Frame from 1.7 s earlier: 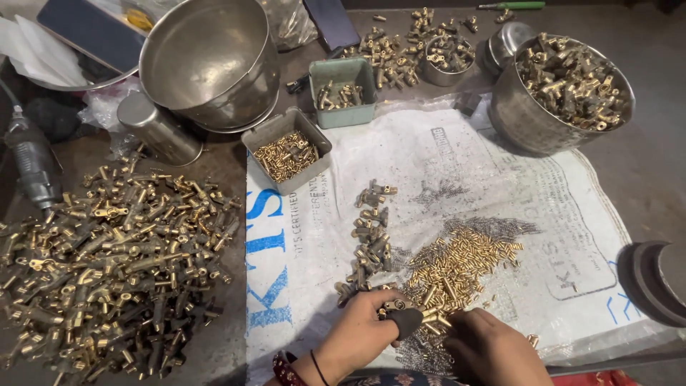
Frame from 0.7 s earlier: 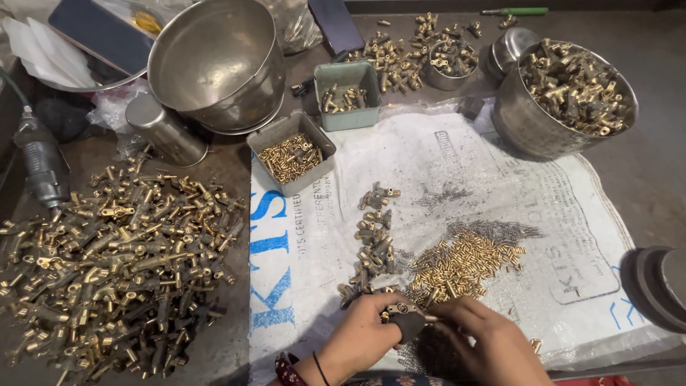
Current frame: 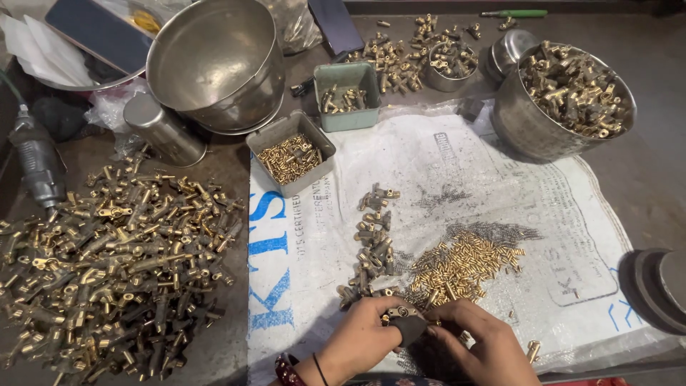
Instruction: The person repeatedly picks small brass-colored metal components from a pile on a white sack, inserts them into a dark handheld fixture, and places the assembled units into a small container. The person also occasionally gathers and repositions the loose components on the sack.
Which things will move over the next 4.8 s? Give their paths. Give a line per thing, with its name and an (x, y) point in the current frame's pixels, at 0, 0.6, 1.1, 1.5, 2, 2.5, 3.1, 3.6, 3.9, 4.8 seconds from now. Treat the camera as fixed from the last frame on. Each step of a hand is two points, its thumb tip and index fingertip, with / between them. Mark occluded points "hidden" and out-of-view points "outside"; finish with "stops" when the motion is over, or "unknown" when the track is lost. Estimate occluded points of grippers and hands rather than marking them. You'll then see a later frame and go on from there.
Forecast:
handful of brass fittings: (401, 313) (401, 313) (401, 311) (402, 320) (406, 328) (398, 354) (392, 331) (395, 327) (395, 325) (389, 334)
left hand: (408, 327)/(417, 318) (412, 325)/(416, 320) (405, 327)/(413, 312) (417, 337)/(418, 327) (426, 346)/(421, 332) (420, 346)/(426, 348) (401, 301)/(416, 311) (408, 291)/(423, 307) (397, 290)/(414, 302) (400, 298)/(418, 309)
right hand: (434, 335)/(433, 315) (433, 336)/(431, 316) (435, 334)/(434, 319) (447, 313)/(443, 307) (430, 320)/(430, 317) (427, 343)/(427, 327) (515, 321)/(521, 314) (448, 332)/(450, 310) (419, 333)/(422, 314) (422, 333)/(423, 320)

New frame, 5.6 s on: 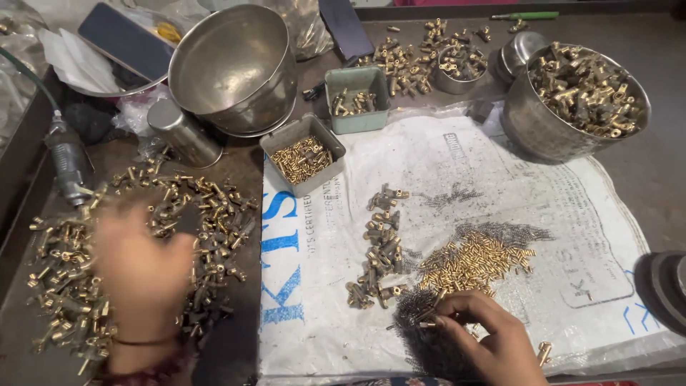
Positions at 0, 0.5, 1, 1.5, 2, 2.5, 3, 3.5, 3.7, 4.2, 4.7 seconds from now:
handful of brass fittings: hidden hidden (427, 337) (407, 303) (407, 317) (403, 302) (400, 299) (405, 303) (412, 313) (412, 318) (406, 329)
left hand: (189, 235)/(166, 203) (347, 323)/(351, 305) (419, 357)/(430, 335) (426, 318)/(428, 315) (423, 341)/(431, 328) (408, 321)/(418, 303) (409, 317)/(414, 298) (413, 317)/(419, 301) (422, 330)/(422, 315) (423, 340)/(424, 333) (414, 310)/(414, 337)
right hand: (444, 324)/(446, 313) (449, 305)/(454, 293) (414, 255)/(409, 240) (444, 283)/(452, 272) (424, 327)/(423, 318) (532, 354)/(542, 344) (522, 348)/(533, 330) (449, 302)/(446, 284) (444, 302)/(436, 291) (431, 316)/(432, 305) (473, 294)/(474, 277)

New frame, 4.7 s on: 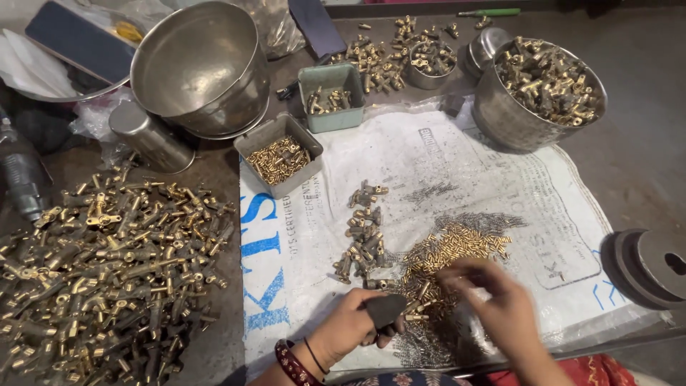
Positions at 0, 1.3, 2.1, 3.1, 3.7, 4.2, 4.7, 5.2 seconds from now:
handful of brass fittings: (391, 322) (380, 303) (382, 298) (377, 305) (376, 301) (376, 297) (377, 301) (378, 303)
left hand: (398, 303)/(400, 329) (381, 282)/(390, 306) (374, 273)/(387, 292) (376, 280)/(389, 292) (373, 277)/(388, 290) (367, 278)/(385, 289) (374, 275)/(389, 290) (378, 275)/(390, 292)
right hand: (454, 282)/(455, 265) (403, 300)/(403, 295) (402, 299)/(403, 287) (395, 302)/(395, 293) stops

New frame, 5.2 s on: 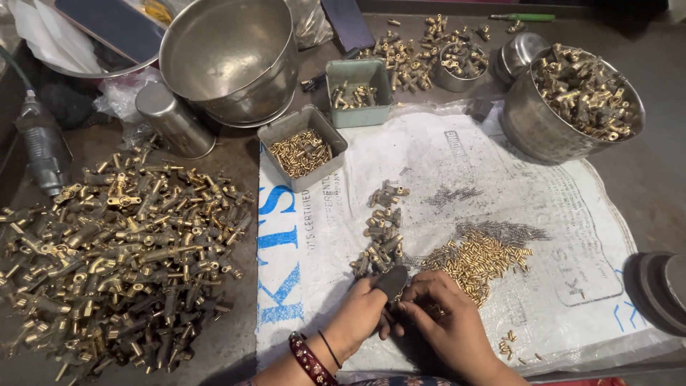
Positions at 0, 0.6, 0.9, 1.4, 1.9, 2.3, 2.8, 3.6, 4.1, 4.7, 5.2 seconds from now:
handful of brass fittings: (392, 306) (393, 307) (389, 290) (380, 285) (363, 273) (344, 269) (363, 286) (406, 292) (411, 288) (387, 288) (387, 282)
left hand: (394, 277)/(405, 295) (398, 285)/(408, 288) (402, 284)/(405, 289) (396, 288)/(391, 279) (382, 270)/(377, 268) (354, 271)/(369, 249) (362, 295)/(358, 258) (398, 299)/(408, 282) (405, 302)/(415, 275) (404, 300)/(412, 282) (402, 293)/(411, 272)
right hand: (407, 308)/(411, 298) (410, 305)/(412, 296) (411, 307)/(412, 290) (411, 309)/(412, 301) (408, 310)/(409, 302) (406, 311)/(408, 303) (406, 311)/(408, 303) (415, 307)/(413, 283) (425, 301)/(422, 281) (469, 283)/(472, 263) (479, 311)/(479, 300)

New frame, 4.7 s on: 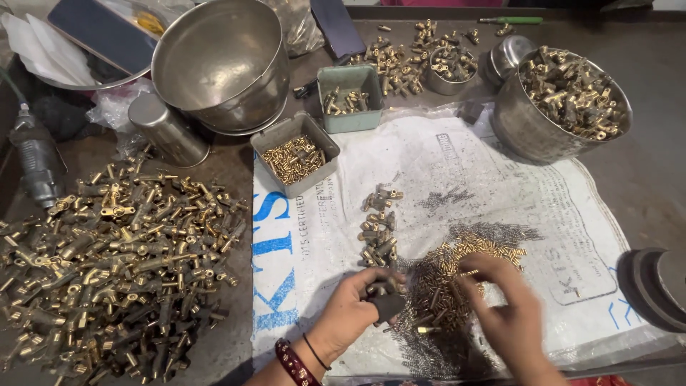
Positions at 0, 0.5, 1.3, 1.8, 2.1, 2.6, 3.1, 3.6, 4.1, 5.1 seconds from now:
handful of brass fittings: (381, 289) (380, 284) (375, 273) (372, 275) (378, 271) (362, 272) (363, 264) (379, 330) (418, 327) (398, 306)
pile of small brass pins: (462, 270) (462, 270) (468, 275) (463, 284) (462, 278) (471, 274) (462, 273) stops
left hand: (398, 301)/(406, 283) (396, 294)/(404, 273) (379, 283)/(384, 265) (380, 283)/(371, 264) (376, 291)/(381, 259) (377, 282)/(371, 260) (364, 279)/(375, 259) (379, 345)/(379, 334) (432, 345)/(436, 325) (400, 323)/(409, 310)
right hand: (461, 282)/(463, 263) (473, 310)/(473, 299) (419, 327)/(403, 309) (448, 248)/(433, 240) (520, 225)/(519, 211) (393, 336)/(395, 279) (519, 309)/(517, 296) (522, 283)/(525, 272) (438, 328)/(438, 319) (430, 299)/(422, 288)

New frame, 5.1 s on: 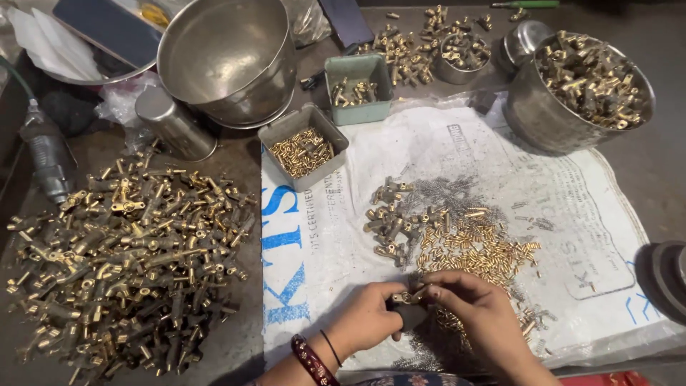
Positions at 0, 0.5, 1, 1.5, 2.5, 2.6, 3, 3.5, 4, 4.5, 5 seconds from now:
handful of brass fittings: (405, 298) (392, 329) (387, 308) (381, 305) (382, 297) (383, 297) (391, 276) (395, 288) (398, 290) (397, 300) (406, 286)
left hand: (407, 316)/(416, 302) (414, 303)/(416, 317) (398, 275)/(405, 302) (380, 277)/(395, 286) (385, 260)/(408, 275) (389, 271)/(405, 272) (401, 284)/(398, 268) (414, 298)/(417, 295) (413, 304)/(416, 296) (408, 313)/(415, 295) (408, 303)/(413, 291)
right hand: (438, 291)/(429, 281) (425, 312)/(420, 294) (450, 281)/(442, 267) (411, 296)/(409, 286) (441, 259)/(437, 234) (472, 247)/(469, 230) (538, 208)/(534, 197) (470, 261)/(480, 246) (439, 303)/(440, 284) (422, 302)/(419, 293) (446, 236)/(450, 224)

